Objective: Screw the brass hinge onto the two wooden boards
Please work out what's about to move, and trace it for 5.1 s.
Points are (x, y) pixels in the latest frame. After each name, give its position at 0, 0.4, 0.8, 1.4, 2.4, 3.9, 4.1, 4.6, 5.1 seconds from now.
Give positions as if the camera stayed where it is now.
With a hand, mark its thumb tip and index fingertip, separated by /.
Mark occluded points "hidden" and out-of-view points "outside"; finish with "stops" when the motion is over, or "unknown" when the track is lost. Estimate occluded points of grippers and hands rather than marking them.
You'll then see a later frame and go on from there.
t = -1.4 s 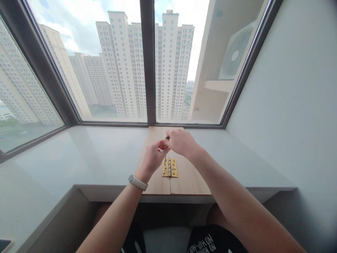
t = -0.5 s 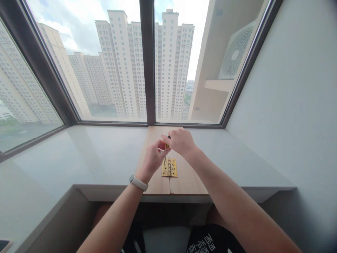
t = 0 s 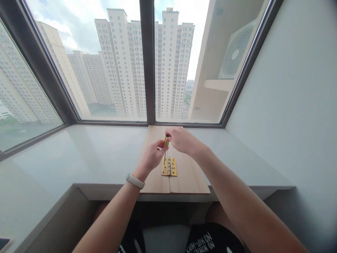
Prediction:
right hand: (168, 139)/(168, 140) (167, 138)/(171, 141) (167, 135)/(172, 140) (169, 140)/(170, 143) (167, 139)/(163, 139) (167, 139)/(167, 143) (164, 140)/(169, 143) (161, 139)/(170, 143) (166, 140)/(166, 142)

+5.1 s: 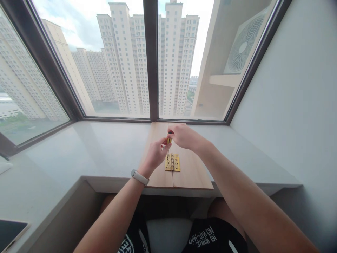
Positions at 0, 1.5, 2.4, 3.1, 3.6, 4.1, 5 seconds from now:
right hand: (170, 136)/(170, 138) (169, 136)/(169, 138) (167, 133)/(173, 138) (168, 134)/(172, 138) (168, 132)/(173, 136) (168, 133)/(164, 133) (166, 135)/(168, 134)

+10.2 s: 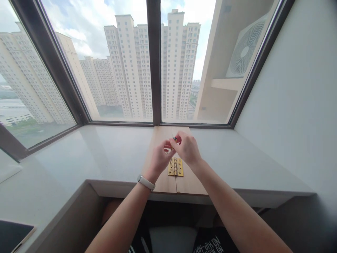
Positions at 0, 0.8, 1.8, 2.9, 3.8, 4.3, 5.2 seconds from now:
right hand: (173, 139)/(177, 142) (172, 140)/(170, 139) stops

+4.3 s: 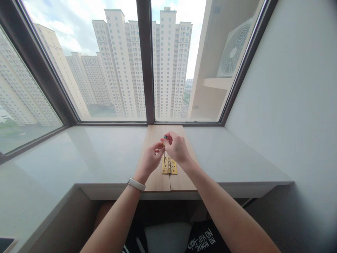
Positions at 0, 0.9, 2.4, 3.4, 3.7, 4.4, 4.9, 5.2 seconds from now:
yellow and black screwdriver: (165, 145) (164, 146) (165, 147) (163, 146) (163, 147) (195, 165) (197, 163) (199, 164)
left hand: (166, 148)/(169, 146) (166, 147)/(168, 144) (167, 149)/(168, 146) (168, 148)/(168, 149) (166, 148)/(169, 146) (154, 148)/(156, 146) (166, 143)/(167, 144) (166, 143)/(167, 144)
right hand: (163, 139)/(164, 140) (163, 140)/(162, 138) (162, 142)/(164, 140) (162, 141)/(159, 140) (162, 141)/(159, 139) (192, 161)/(192, 153) (196, 163)/(195, 153) (198, 162)/(197, 153)

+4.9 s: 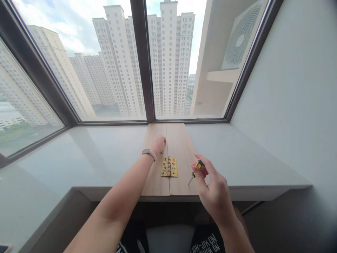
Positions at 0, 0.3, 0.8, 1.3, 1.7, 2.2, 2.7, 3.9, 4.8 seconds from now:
yellow and black screwdriver: (197, 170) (200, 171) (186, 177) (183, 185) (183, 186) (183, 186) (191, 157) (169, 151) (171, 149)
small metal screw: (165, 143) (166, 145) (163, 161) (161, 165) (166, 164) (171, 164) stops
left hand: (165, 144)/(167, 144) (165, 144)/(167, 145) (162, 161)/(164, 163) (162, 165)/(164, 166) (167, 162)/(169, 162) (170, 163)/(173, 163) (170, 164)/(172, 162) (170, 165)/(171, 163) (171, 164)/(172, 166)
right hand: (196, 169)/(195, 158) (198, 169)/(197, 157) (179, 174)/(178, 172) (169, 181)/(166, 173) (170, 181)/(166, 173) (170, 181)/(165, 172) (200, 137)/(194, 153) (168, 135)/(170, 147) (173, 132)/(169, 144)

